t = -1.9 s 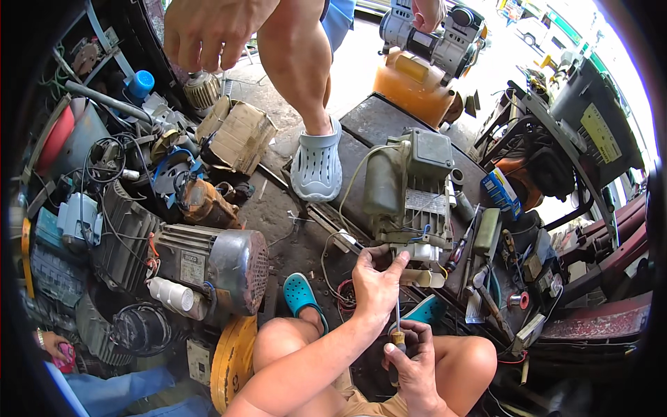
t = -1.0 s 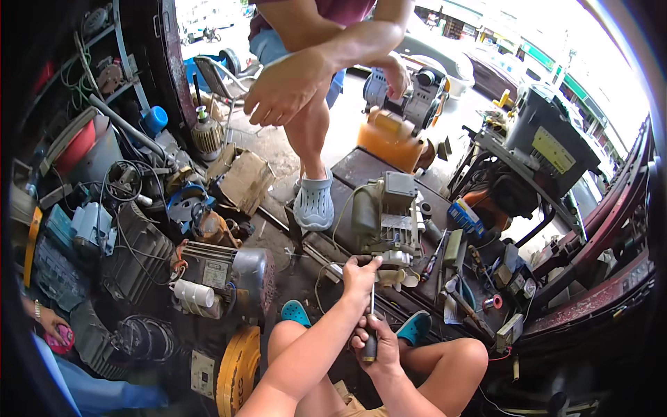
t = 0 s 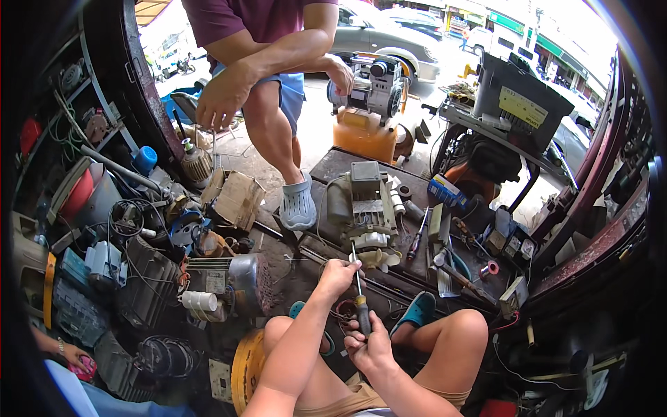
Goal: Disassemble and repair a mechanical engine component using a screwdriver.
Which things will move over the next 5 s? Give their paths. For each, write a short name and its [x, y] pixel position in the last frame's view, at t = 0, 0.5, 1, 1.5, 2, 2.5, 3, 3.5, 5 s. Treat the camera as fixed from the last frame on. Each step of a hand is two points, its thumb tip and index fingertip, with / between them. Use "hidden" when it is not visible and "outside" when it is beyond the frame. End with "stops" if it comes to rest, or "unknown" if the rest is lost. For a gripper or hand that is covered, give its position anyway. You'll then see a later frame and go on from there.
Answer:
screwdriver with black and yellow handle: [361, 300] [363, 302] [369, 304] [375, 306] [379, 307] [363, 307] [366, 304] [367, 307] [367, 314]
left hand: [359, 260]/[362, 274] [360, 251]/[347, 261] [367, 241]/[358, 250] [372, 245]/[361, 258] [374, 246]/[359, 257] [372, 246]/[358, 257] [361, 247]/[358, 255] [365, 247]/[357, 257] [354, 256]/[353, 263]
right hand: [371, 313]/[357, 316] [372, 313]/[362, 317] [372, 322]/[372, 310] [370, 328]/[383, 307] [375, 331]/[383, 305] [353, 330]/[373, 303] [371, 318]/[364, 320] [368, 317]/[368, 323] [372, 310]/[361, 319]

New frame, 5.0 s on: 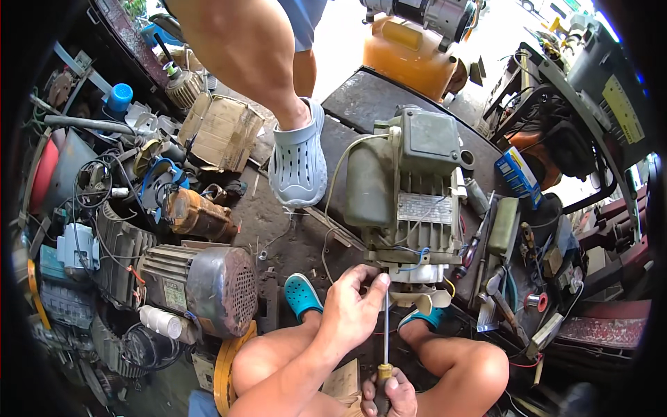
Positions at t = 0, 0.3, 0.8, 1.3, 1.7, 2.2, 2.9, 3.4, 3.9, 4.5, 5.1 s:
screwdriver with black and yellow handle: [385, 370] [386, 366] [396, 360] [379, 360] [383, 357] [378, 356] [373, 354] [379, 355] [382, 356] [373, 357] [375, 356]
left hand: [383, 276]/[378, 279] [385, 278]/[374, 276] [388, 272]/[381, 270] [387, 269]/[380, 265] [391, 266]/[383, 267] [386, 265]/[379, 266] [388, 265]/[380, 266] [387, 263]/[382, 266] [388, 261]/[381, 265] [381, 260]/[375, 264] [389, 262]/[380, 264]
right hand: [393, 372]/[375, 370] [393, 357]/[375, 370] [411, 361]/[381, 367] [391, 357]/[367, 370] [397, 363]/[373, 370] [387, 364]/[367, 357] [385, 351]/[360, 363] [394, 357]/[365, 368] [398, 358]/[372, 370] [384, 365]/[354, 365] [390, 356]/[358, 366]

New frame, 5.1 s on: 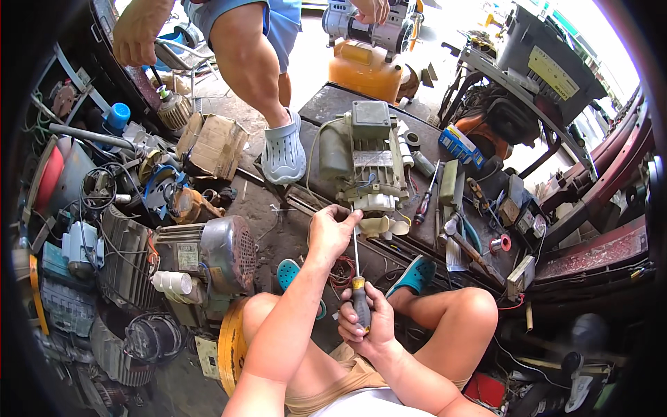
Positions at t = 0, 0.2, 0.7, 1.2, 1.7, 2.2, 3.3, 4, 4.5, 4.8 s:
screwdriver with black and yellow handle: [357, 283] [360, 282] [329, 281] [351, 284] [357, 283] [357, 284] [354, 282] [357, 282] stops
left hand: [357, 213]/[351, 217] [351, 204]/[350, 210] [347, 202]/[348, 208] [350, 208]/[349, 210] [352, 208]/[350, 209] [352, 210]/[349, 210] [338, 206]/[334, 204] stops
right hand: [370, 283]/[344, 293] [373, 288]/[350, 287] [328, 289]/[322, 284] [361, 293]/[344, 295] [370, 291]/[351, 296] [367, 293]/[348, 294] [363, 296]/[347, 297] [370, 296]/[355, 295] [367, 290]/[352, 295] [364, 289]/[349, 288]

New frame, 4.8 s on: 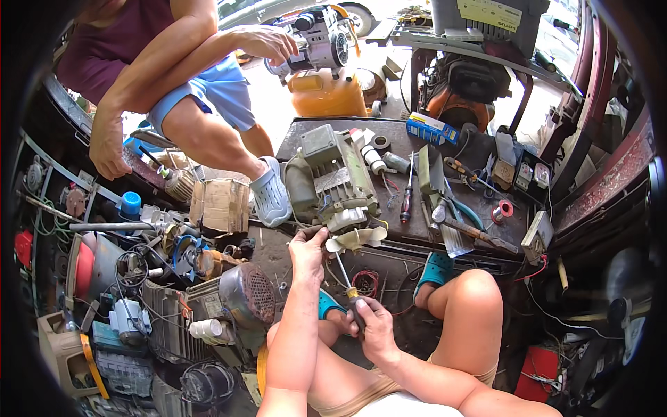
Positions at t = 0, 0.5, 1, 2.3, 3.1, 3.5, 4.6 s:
screwdriver with black and yellow handle: [351, 294] [358, 298] [378, 286] [407, 286] [480, 188] [473, 196] [473, 196]
left hand: [325, 227]/[321, 227] [313, 235]/[314, 235] [372, 251]/[365, 253] [369, 239]/[372, 242] [308, 226]/[305, 218] [335, 209]/[337, 201] [326, 225]/[323, 220]
right hand: [363, 299]/[352, 301] [363, 312]/[357, 297] [381, 298]/[379, 282] [422, 285]/[404, 292] [463, 190]/[466, 182] [390, 203]/[390, 191] [364, 201]/[368, 201]

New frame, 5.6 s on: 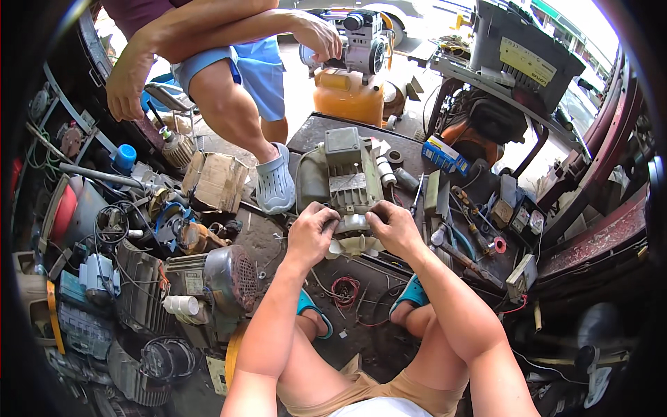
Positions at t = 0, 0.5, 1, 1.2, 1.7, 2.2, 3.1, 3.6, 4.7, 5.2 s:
left hand: [335, 223]/[336, 218] [340, 225]/[341, 221] [338, 226]/[339, 221] [340, 226]/[340, 221] [341, 224]/[341, 208] [338, 231]/[341, 219] [333, 225]/[336, 213] [329, 211]/[329, 196] [347, 216]/[346, 214] [321, 221]/[319, 216]
right hand: [368, 216]/[372, 215] [365, 217]/[371, 214] [368, 220]/[370, 215] [367, 219]/[368, 213] [367, 221]/[368, 215] [366, 226]/[368, 218] [377, 224]/[382, 218] [388, 234]/[390, 227] [353, 223]/[356, 219] [366, 210]/[371, 207]

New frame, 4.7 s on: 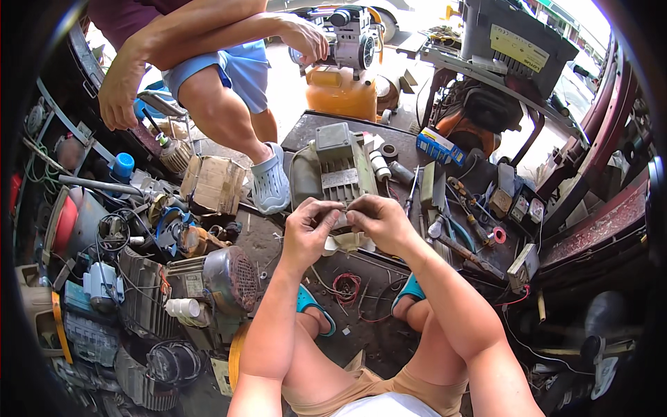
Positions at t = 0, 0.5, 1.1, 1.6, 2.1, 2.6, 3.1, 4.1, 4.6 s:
left hand: [339, 213]/[339, 210] [315, 219]/[313, 214] [322, 220]/[318, 219] [330, 224]/[331, 217] [333, 223]/[331, 213] [331, 219]/[331, 208] [332, 219]/[328, 213] [359, 218]/[359, 212] [362, 215]/[360, 207]
right hand: [346, 219]/[350, 216] [359, 206]/[364, 203] [363, 217]/[367, 211] [363, 209]/[369, 204] [361, 224]/[363, 218] [379, 230]/[384, 218] [371, 223]/[372, 217] [372, 215]/[374, 210] [369, 222]/[370, 216]

